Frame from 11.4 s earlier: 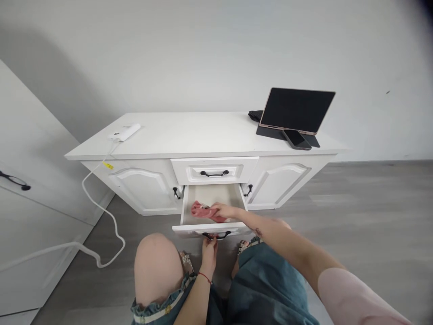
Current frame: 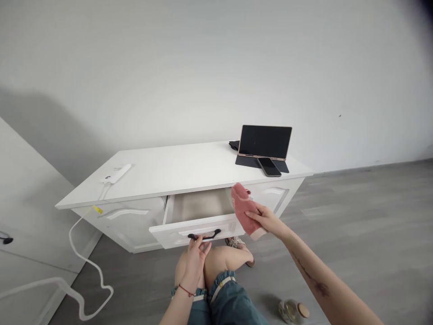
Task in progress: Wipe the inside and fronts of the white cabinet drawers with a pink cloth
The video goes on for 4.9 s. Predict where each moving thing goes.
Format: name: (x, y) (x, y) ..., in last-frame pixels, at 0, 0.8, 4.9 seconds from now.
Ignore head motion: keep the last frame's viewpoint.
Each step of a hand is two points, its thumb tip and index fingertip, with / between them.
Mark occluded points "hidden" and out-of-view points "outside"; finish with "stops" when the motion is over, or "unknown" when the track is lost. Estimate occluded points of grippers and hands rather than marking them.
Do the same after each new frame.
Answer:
pink cloth: (245, 209) hidden (220, 232)
white drawer with black handle: (202, 227) (201, 248) (201, 254)
left hand: (202, 238)/(198, 236) (205, 259)/(200, 255) (205, 264)/(201, 264)

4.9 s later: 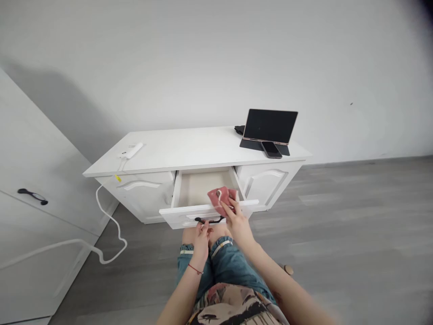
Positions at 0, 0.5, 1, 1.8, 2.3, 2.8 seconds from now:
pink cloth: (222, 199) (165, 210) (199, 213) hidden hidden (206, 216)
left hand: (208, 222)/(205, 224) (204, 231)/(202, 226) (212, 229)/(207, 224) (210, 221)/(207, 223) (182, 249)/(179, 248) (195, 245)/(191, 245)
right hand: (232, 217)/(220, 202) (175, 226)/(164, 218) (211, 224)/(203, 215) unknown

